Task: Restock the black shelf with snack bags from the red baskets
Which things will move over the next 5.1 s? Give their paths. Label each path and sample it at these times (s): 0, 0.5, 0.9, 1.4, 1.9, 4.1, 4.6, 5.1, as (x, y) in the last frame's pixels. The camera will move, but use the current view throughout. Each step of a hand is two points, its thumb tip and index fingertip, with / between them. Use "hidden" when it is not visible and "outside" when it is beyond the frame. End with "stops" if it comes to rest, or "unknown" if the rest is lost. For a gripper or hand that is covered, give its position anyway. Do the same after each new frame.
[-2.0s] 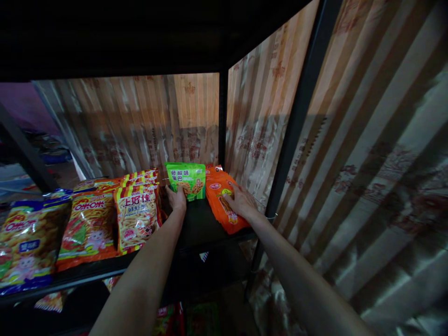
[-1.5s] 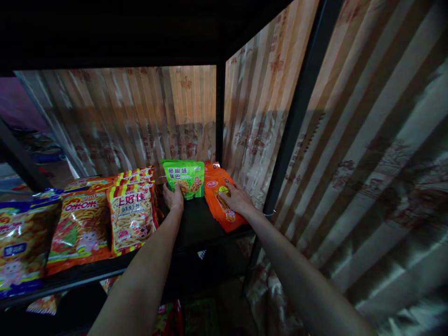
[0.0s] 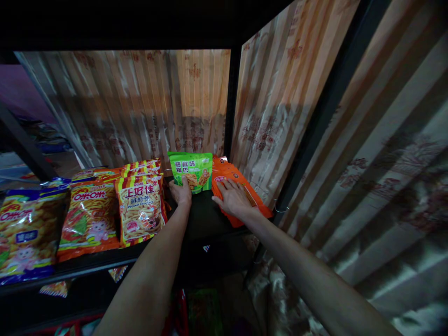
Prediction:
orange snack pouch: (239, 194) (240, 193) (242, 192) (242, 193) (238, 193) (204, 180) stops
right hand: (215, 196)/(218, 183) (213, 196)/(214, 182) (214, 196)/(215, 182) (213, 196)/(217, 181) (213, 190)/(215, 177) (200, 155)/(198, 155) unknown

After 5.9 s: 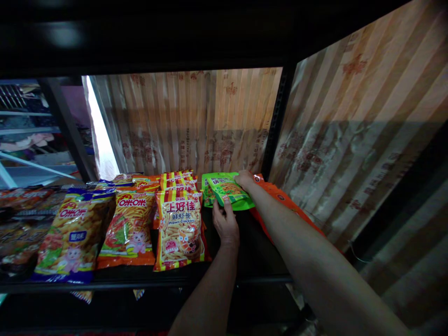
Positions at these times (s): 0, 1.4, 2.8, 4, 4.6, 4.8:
green snack bags: (227, 190) (227, 194) (231, 197) (228, 204) stops
right hand: (235, 178)/(236, 177) (233, 182)/(233, 181) (238, 180)/(238, 182) (240, 190)/(241, 183) (240, 194)/(241, 185) (242, 197)/(239, 188)

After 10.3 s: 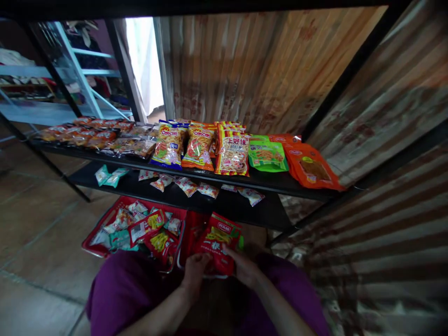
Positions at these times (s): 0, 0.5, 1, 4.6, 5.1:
red onion-stick snack bag: (218, 244) (215, 248) (208, 238) (211, 251) (227, 183)
left hand: (213, 253)/(211, 257) (198, 231)/(200, 234) (197, 231)/(197, 233) (204, 240)/(203, 243) (195, 192)/(203, 186)
right hand: (222, 244)/(217, 244) (219, 255)/(216, 254) (219, 242)/(213, 240) (223, 262)/(214, 258) (238, 199)/(230, 194)

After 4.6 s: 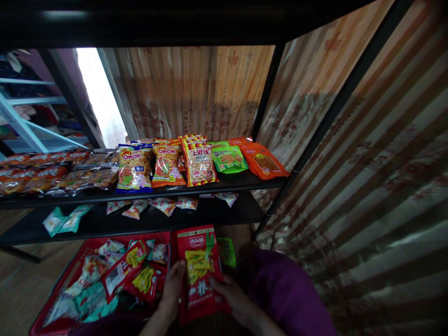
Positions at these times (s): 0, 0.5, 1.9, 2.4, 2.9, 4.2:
red onion-stick snack bag: (199, 270) (197, 195) (193, 242) (177, 264) (186, 266) (200, 258)
left hand: (190, 261)/(190, 264) (167, 214)/(176, 205) (176, 254)/(176, 251) (179, 263)/(181, 255) (186, 265)/(189, 256) (188, 265)/(195, 260)
right hand: (212, 278)/(204, 276) (209, 209)/(202, 205) (196, 253)/(194, 252) (195, 278)/(187, 264) (197, 282)/(192, 271) (204, 272)/(200, 270)

